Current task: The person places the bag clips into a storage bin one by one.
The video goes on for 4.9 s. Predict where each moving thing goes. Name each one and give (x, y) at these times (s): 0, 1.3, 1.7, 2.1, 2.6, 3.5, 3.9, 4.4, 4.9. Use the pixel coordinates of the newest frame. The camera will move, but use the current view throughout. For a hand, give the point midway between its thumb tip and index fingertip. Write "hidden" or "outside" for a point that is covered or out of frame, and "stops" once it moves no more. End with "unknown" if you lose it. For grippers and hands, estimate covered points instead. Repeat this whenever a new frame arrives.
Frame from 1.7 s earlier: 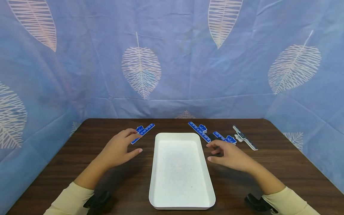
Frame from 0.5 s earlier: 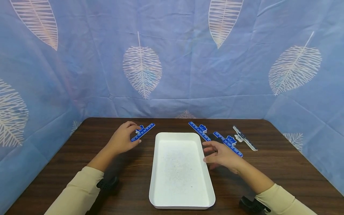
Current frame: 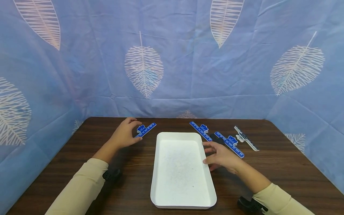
blue piano-key bag clip: (144, 131) (144, 131) (144, 131) (144, 133) (142, 134) (144, 132) (148, 135) (155, 138) (161, 142)
left hand: (146, 132) (148, 132) (149, 131) (146, 133) (144, 135) (147, 133) (150, 136) (157, 139) (163, 142)

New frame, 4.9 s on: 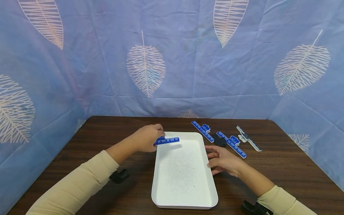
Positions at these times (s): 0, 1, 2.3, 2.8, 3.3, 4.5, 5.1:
blue piano-key bag clip: (162, 141) (173, 145) (180, 146) (181, 145) (180, 146) stops
left hand: (164, 141) (175, 146) (184, 147) (185, 147) (183, 148) (178, 141) (168, 140)

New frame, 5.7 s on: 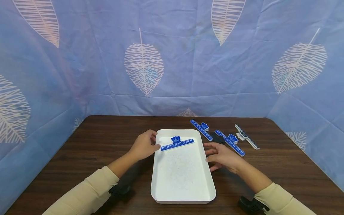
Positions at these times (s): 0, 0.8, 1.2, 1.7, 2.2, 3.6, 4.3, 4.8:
right hand: (209, 152) (219, 149) (224, 147) (231, 143) (237, 140) (246, 134) (245, 137) (247, 138)

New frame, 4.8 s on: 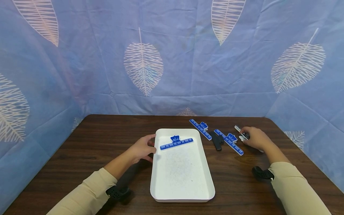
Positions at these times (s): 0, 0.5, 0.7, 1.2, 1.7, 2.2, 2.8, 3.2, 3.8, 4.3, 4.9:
black-and-white piano-key bag clip: (244, 136) (241, 135) (238, 136) (232, 138) (229, 139) (222, 141) (212, 142) (206, 143) (194, 144) (187, 144) (182, 150)
right hand: (246, 138) (244, 138) (241, 138) (236, 141) (231, 143) (224, 144) (214, 147) (207, 148) (196, 149) (189, 150) (183, 155)

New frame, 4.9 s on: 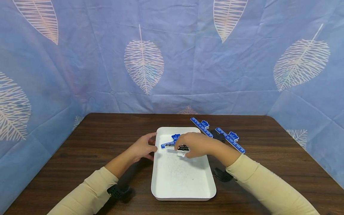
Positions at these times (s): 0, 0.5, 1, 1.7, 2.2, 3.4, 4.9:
right hand: (184, 154) (184, 155) (186, 157) (184, 158) (182, 160) (185, 158) (201, 146)

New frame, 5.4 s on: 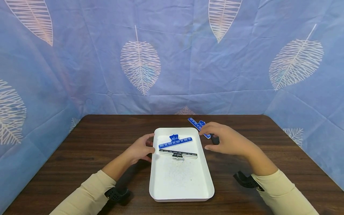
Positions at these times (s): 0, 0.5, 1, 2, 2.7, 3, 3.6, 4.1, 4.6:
right hand: (206, 142) (212, 140) (215, 140) (214, 136) (215, 138) (216, 140) (218, 143) (221, 145) (221, 147)

